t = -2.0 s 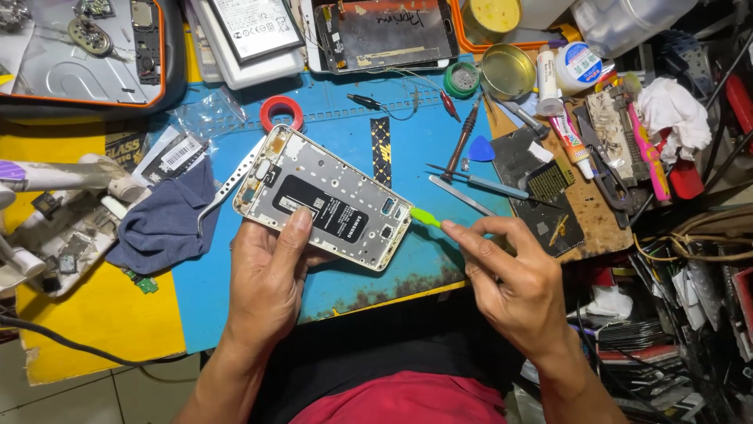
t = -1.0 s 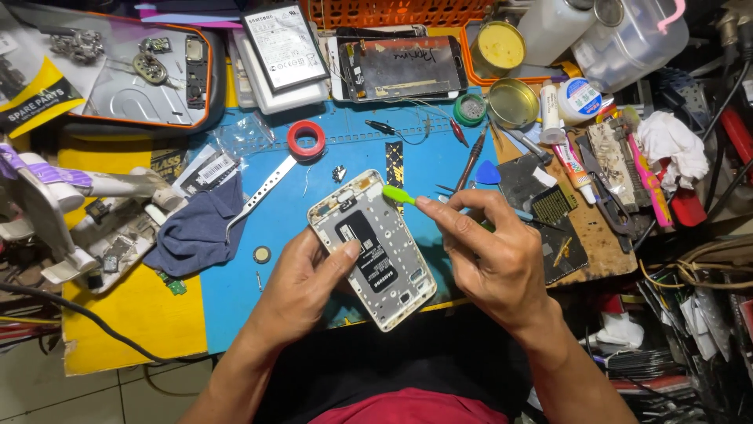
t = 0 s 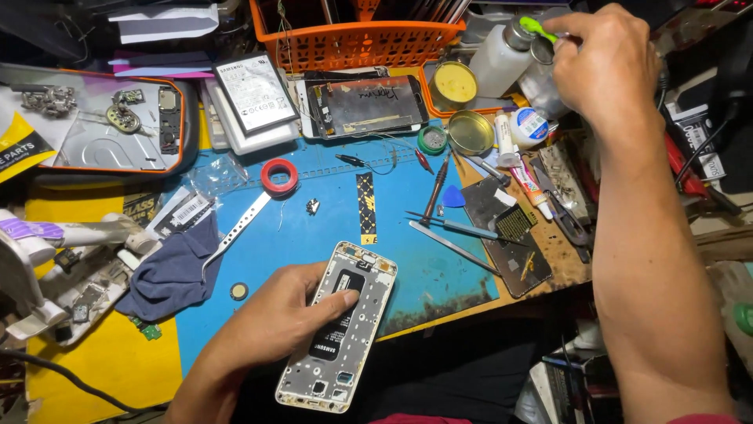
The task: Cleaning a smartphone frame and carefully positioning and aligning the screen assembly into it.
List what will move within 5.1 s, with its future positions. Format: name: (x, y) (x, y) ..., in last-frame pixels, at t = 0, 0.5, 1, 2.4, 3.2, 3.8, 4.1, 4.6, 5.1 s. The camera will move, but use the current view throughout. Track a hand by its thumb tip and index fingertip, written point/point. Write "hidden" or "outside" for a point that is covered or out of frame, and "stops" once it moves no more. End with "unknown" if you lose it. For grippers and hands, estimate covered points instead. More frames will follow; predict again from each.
white smartphone frame: (338, 326) (337, 331) (334, 332) (333, 324) (331, 309) (325, 315) (322, 311) (315, 319) (329, 308)
green toothbrush: (565, 39) (458, 180) (402, 262) (451, 276) (433, 254) (403, 256) (400, 250) (326, 284) (433, 246)
left hand: (353, 293)/(339, 311) (356, 294)/(324, 313) (350, 293)/(342, 309) (349, 286)/(332, 308) (343, 315)/(332, 280) (328, 317)/(352, 270) (302, 315)/(334, 220) (294, 324)/(323, 200) (309, 314)/(340, 240)
right hand: (570, 43)/(548, 24) (465, 189)/(439, 165) (409, 271)/(377, 253) (458, 291)/(427, 272) (442, 271)/(404, 251) (415, 259)/(379, 257) (421, 256)/(374, 251) (316, 298)/(290, 297) (446, 256)/(406, 243)

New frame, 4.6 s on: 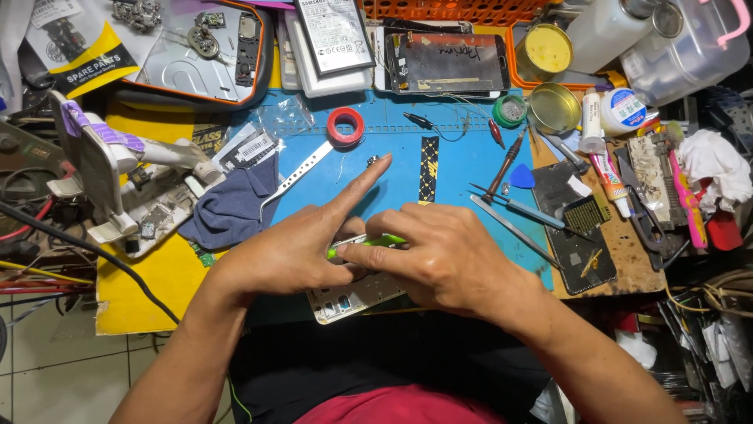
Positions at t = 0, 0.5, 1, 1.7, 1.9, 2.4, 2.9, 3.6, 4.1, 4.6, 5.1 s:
white smartphone frame: (371, 277) (383, 270) (384, 267) (385, 269) (379, 278) (382, 269) (390, 224) (392, 230) (393, 233) (399, 239) (394, 248)
green toothbrush: (388, 244) (502, 224) (504, 236) (527, 286) (602, 191) (588, 207) stops
left hand: (348, 278)/(394, 157) (362, 272)/(403, 203) (365, 270)/(406, 221) (369, 270)/(405, 222) (376, 248)/(397, 233) (384, 255)/(380, 208) (372, 227)/(332, 155) (385, 285)/(378, 198) (377, 303)/(448, 219) (388, 305)/(440, 230) (397, 305)/(425, 229)
right hand: (375, 257)/(350, 250) (512, 237)/(473, 217) (514, 249)/(479, 226) (532, 300)/(494, 274) (618, 211)/(595, 174) (508, 242)/(507, 219) (533, 237)/(519, 216) (511, 249)/(500, 235) (517, 238)/(500, 218) (485, 276)/(462, 260) (581, 207)/(579, 186)

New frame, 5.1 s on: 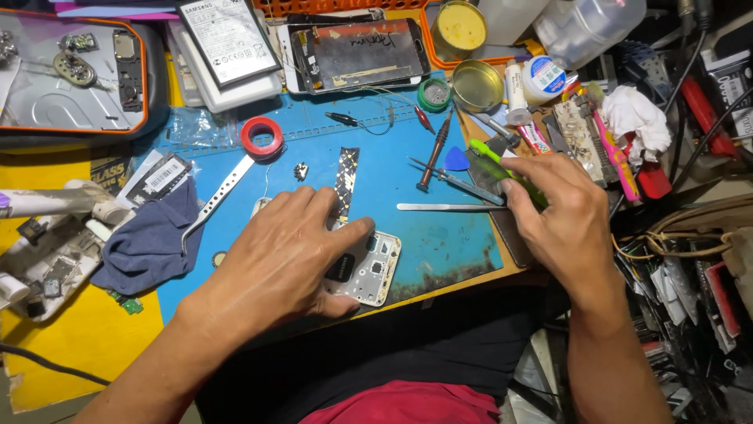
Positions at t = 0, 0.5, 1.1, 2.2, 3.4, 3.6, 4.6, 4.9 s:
white smartphone frame: (333, 254) (325, 258) (325, 259) (335, 268) (344, 272) (337, 271) (364, 263) (363, 263)
silver metal tweezers: (452, 207) (452, 207) (452, 207) (452, 207) (452, 207) (452, 207) (452, 207) (432, 209)
blue-handled precision tool: (464, 186) (458, 181) hidden hidden (421, 242) (416, 245) (474, 163) (496, 176)
left hand: (347, 311)/(361, 230) (376, 280)/(324, 227) (371, 287)/(336, 211) (383, 290)/(339, 212) (347, 276)/(303, 213) (326, 312)/(307, 255) (328, 290)/(289, 199) (319, 283)/(296, 240)
right hand: (510, 183)/(505, 162) (446, 190)/(444, 164) (417, 253)/(389, 220) (411, 250)/(381, 220) (407, 254)/(405, 217) (388, 244)/(393, 214) (449, 183)/(446, 161) (426, 212)/(420, 201)

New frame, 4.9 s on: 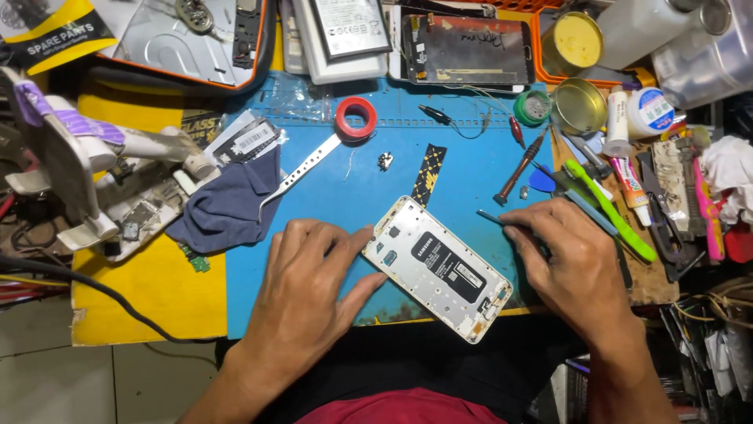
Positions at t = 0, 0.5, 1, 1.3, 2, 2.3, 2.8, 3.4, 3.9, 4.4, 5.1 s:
white smartphone frame: (437, 270) (449, 258) (446, 254) (447, 253) (450, 248) (449, 248) (449, 249) (449, 249) (450, 248) (452, 256) (413, 270)
silver metal tweezers: (511, 227) hidden hidden hidden hidden hidden hidden hidden hidden hidden (459, 207)
left hand: (385, 281)/(372, 232) (412, 281)/(378, 247) (405, 276)/(377, 251) (403, 278)/(377, 250) (397, 277)/(383, 214) (397, 278)/(389, 216) (397, 277)/(390, 214) (396, 277)/(391, 216) (396, 274)/(393, 215) (501, 375)/(490, 288) (379, 346)/(427, 292)
right hand: (507, 230)/(503, 217) (419, 256)/(406, 231) (410, 246)/(402, 231) (406, 250)/(400, 235) (404, 259)/(393, 245) (406, 261)/(391, 248) (407, 263)/(393, 245) (407, 265)/(394, 246) (421, 263)/(405, 243) (441, 212)/(424, 191) (449, 213)/(438, 193)

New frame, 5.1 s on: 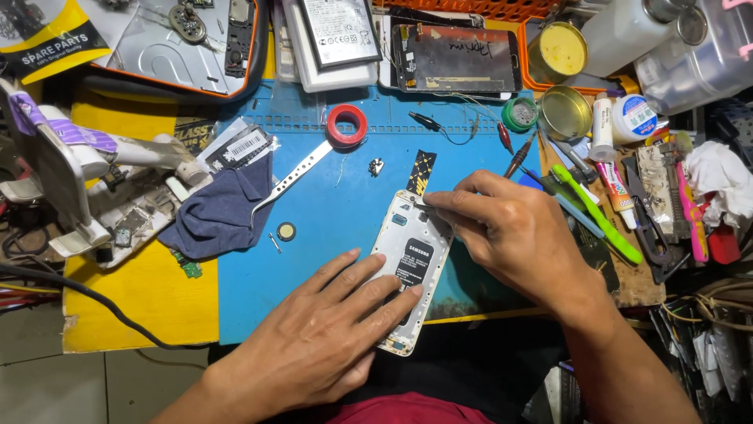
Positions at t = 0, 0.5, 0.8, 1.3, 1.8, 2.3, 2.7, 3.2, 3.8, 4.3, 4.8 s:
left hand: (372, 348)/(419, 293) (378, 355)/(422, 272) stops
right hand: (441, 216)/(429, 197) (437, 209)/(419, 193) (427, 208)/(413, 196) (426, 208)/(409, 194) (421, 204)/(404, 191) (436, 208)/(422, 195) (453, 217)/(438, 202) (448, 215)/(431, 201) (441, 212)/(429, 204) stops

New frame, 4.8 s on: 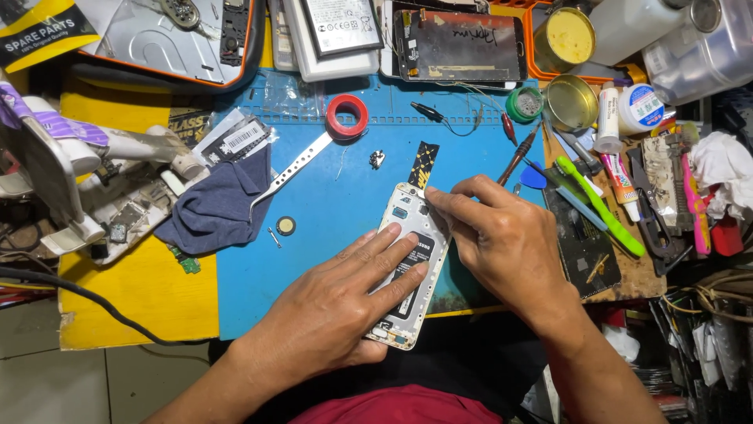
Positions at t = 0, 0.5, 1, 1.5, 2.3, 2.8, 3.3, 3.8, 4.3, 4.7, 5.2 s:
white smartphone frame: (407, 266) (407, 265) (410, 266) (413, 266) (412, 265) (414, 268) (424, 268) stops
silver metal tweezers: hidden hidden (580, 197) (523, 231) (486, 219) (560, 190) (525, 234) (480, 208) (477, 218) stops
left hand: (369, 344)/(423, 269) (375, 351)/(424, 267) (372, 348)/(423, 268) (373, 345)/(426, 267) (376, 345)/(426, 266) (413, 362)/(434, 264) (438, 350)/(443, 262) stops
right hand: (443, 207)/(429, 193) (448, 210)/(431, 192) (580, 185)/(573, 163) (520, 235)/(532, 233) (490, 236)/(480, 208) (554, 200)/(592, 172) (532, 184)/(515, 175) (448, 195)/(445, 187) (443, 203)/(439, 194) (444, 201)/(441, 192) (444, 198)/(442, 186)

